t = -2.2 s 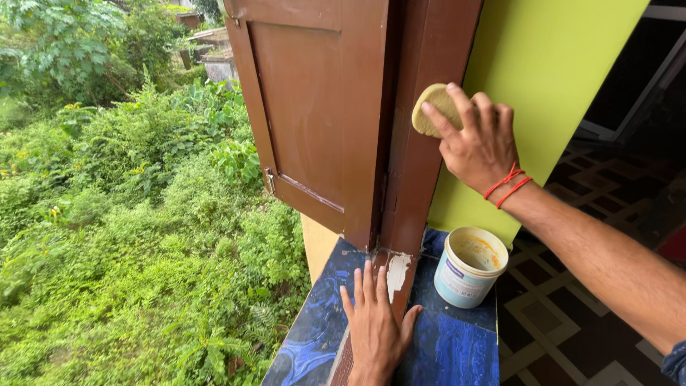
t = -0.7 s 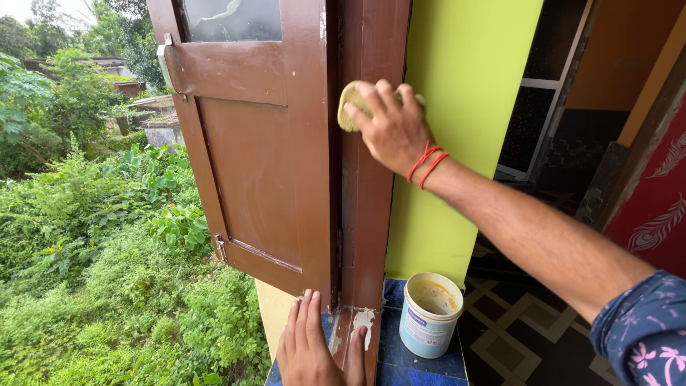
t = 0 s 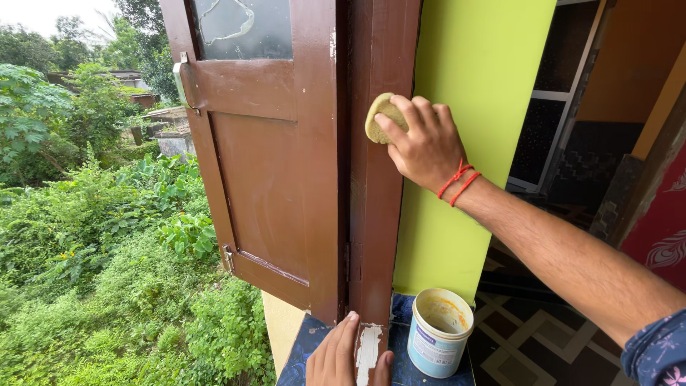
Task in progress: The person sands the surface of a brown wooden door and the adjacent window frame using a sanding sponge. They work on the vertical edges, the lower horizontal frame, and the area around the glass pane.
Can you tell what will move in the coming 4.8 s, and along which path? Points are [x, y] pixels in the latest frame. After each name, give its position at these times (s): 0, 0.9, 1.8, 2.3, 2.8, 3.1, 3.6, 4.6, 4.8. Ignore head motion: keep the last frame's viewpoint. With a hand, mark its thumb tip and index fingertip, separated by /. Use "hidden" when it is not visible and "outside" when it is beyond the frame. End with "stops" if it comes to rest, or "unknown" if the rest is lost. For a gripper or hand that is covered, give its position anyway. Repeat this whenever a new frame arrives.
yellow sanding sponge: [385, 117] [408, 132] [408, 140] [371, 134] [370, 68] [340, 48] [331, 149] [388, 43] [387, 94]
brown wooden window shutter with glass pane: [263, 150] [263, 150] [281, 129] [272, 111] [272, 103] [272, 106] [273, 107] [278, 115] [279, 125]
left hand: [384, 351]/[348, 316] [394, 229]/[350, 185] [363, 185]/[295, 139] [355, 183]/[296, 153] [355, 182]/[296, 152] [355, 184]/[297, 152] [354, 180]/[298, 154] [360, 185]/[303, 157] [363, 186]/[310, 160]
right hand: [393, 141]/[382, 118] [420, 157]/[406, 133] [420, 165]/[407, 142] [382, 146]/[365, 131] [375, 98]/[368, 57] [351, 76]/[330, 53] [337, 150]/[327, 148] [395, 72]/[378, 38] [391, 125]/[381, 91]

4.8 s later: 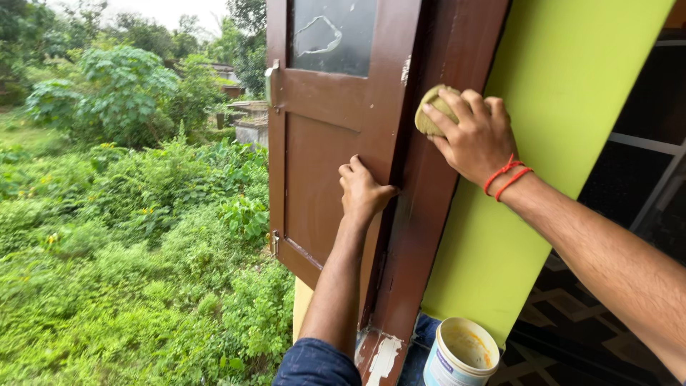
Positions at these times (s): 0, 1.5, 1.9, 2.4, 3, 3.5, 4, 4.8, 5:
yellow sanding sponge: [434, 110] [445, 95] [433, 91] [448, 22] [430, 37] [411, 127] [460, 68] [431, 101] [427, 37]
brown wooden window shutter with glass pane: [332, 123] [333, 102] [330, 101] [329, 101] [327, 98] [329, 102] [332, 97] stops
right hand: [434, 140]/[429, 107] [456, 115]/[442, 87] [444, 119]/[430, 84] [454, 50]/[452, 6] [434, 63]/[429, 32] [419, 148]/[410, 122] [460, 97]/[454, 66] [438, 118]/[431, 92] [434, 64]/[436, 25]

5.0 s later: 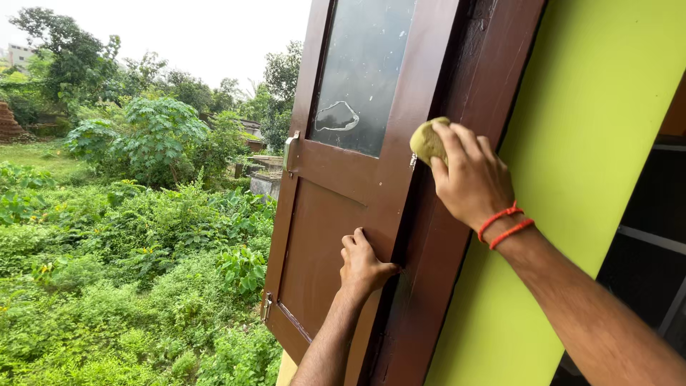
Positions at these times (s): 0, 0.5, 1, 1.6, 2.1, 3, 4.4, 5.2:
yellow sanding sponge: [430, 140] [395, 195] [395, 184] [389, 137] [370, 191] [368, 226] [370, 239] [361, 254]
left hand: [399, 272]/[356, 231] [398, 268]/[356, 229] [398, 269]/[356, 229] [399, 264]/[360, 233] [402, 254]/[363, 233] [389, 262]/[360, 244] [392, 283]/[356, 257] [382, 292]/[351, 271]
right hand: [435, 163]/[438, 132] [397, 217]/[389, 199] [401, 210]/[391, 189] [398, 154]/[388, 129] [370, 213]/[364, 191] [371, 243]/[363, 224] [379, 261]/[367, 244] [361, 276]/[353, 255]

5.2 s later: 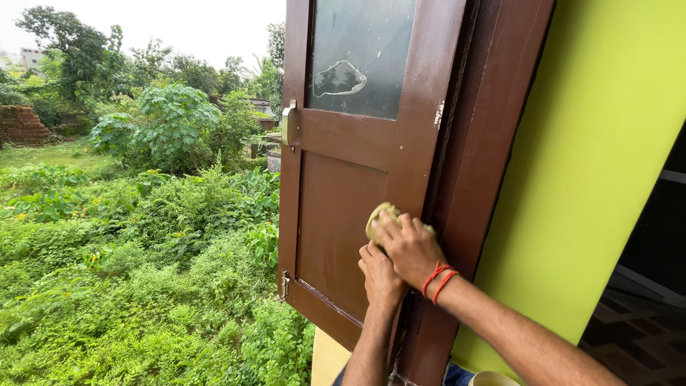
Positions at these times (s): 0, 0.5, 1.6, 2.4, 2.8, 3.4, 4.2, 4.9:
yellow sanding sponge: [384, 223] [395, 189] [385, 246] [369, 259] [370, 282] [430, 237] [398, 335] [395, 377]
brown wooden window shutter with glass pane: [356, 152] [361, 151] [365, 157] [366, 173] [367, 174] [376, 184] [359, 220] [359, 220]
left hand: [406, 258]/[373, 240] [416, 272]/[373, 245] [405, 271]/[390, 250] [400, 320]/[369, 285] [393, 321]/[370, 307] [411, 303]/[401, 303] outside outside
right hand: [385, 243]/[376, 224] [403, 209]/[392, 188] [395, 265]/[382, 240] [380, 279]/[370, 257] [378, 295]/[371, 283] [423, 244]/[441, 219] [396, 359]/[399, 335] outside/[397, 373]

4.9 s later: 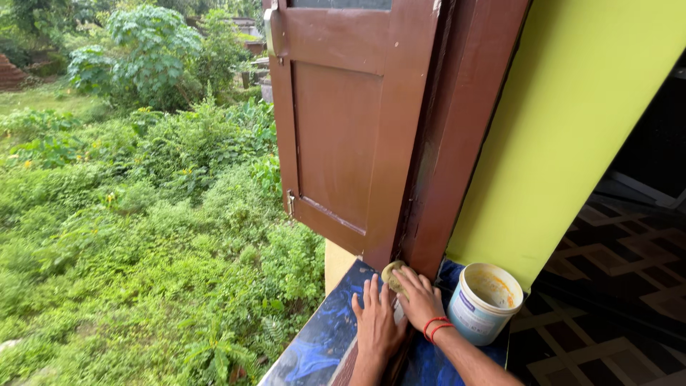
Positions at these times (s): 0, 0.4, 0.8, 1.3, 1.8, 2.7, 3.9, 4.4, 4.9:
yellow sanding sponge: [394, 276] [396, 276] [395, 275] [398, 286] [403, 311] [406, 310] [393, 326] [391, 297] [377, 332]
left hand: [406, 316]/[383, 283] [407, 315]/[385, 282] [407, 313]/[385, 283] [413, 346]/[380, 315] [412, 380]/[370, 339] [418, 381]/[372, 345] outside/[343, 379] outside/[342, 379] outside
right hand: [400, 297]/[396, 272] [401, 299]/[399, 271] [401, 296]/[397, 270] [399, 315]/[397, 284] [388, 344]/[403, 302] [400, 343]/[404, 300] [381, 345]/[394, 306] [384, 308]/[398, 286] [369, 344]/[385, 327]

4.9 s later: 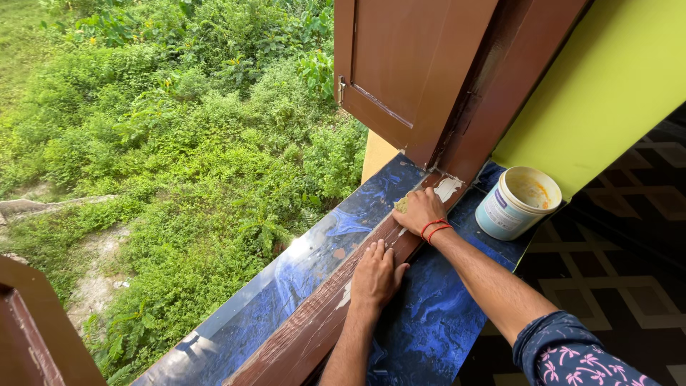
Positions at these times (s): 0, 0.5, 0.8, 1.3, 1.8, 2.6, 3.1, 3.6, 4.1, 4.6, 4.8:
yellow sanding sponge: [403, 206] [372, 230] [382, 219] [372, 239] [357, 259] [338, 286] [325, 305] [327, 302] [283, 354] [279, 348] [281, 370]
left hand: [407, 265]/[387, 247] [386, 297]/[339, 253] [385, 288]/[338, 253] [351, 281]/[331, 265] [340, 331]/[298, 308] [341, 334]/[309, 315] outside/[287, 368] outside/[274, 358] outside/[265, 356] outside/[259, 361] outside/[261, 363]
right hand: [394, 212]/[410, 204] [367, 237]/[382, 235] [374, 228]/[381, 215] [363, 248]/[371, 232] [354, 261]/[361, 256] [333, 290]/[338, 281] [320, 308]/[326, 301] [316, 310]/[320, 274] [280, 368]/[270, 336] [274, 361]/[273, 326] [266, 379]/[260, 348]

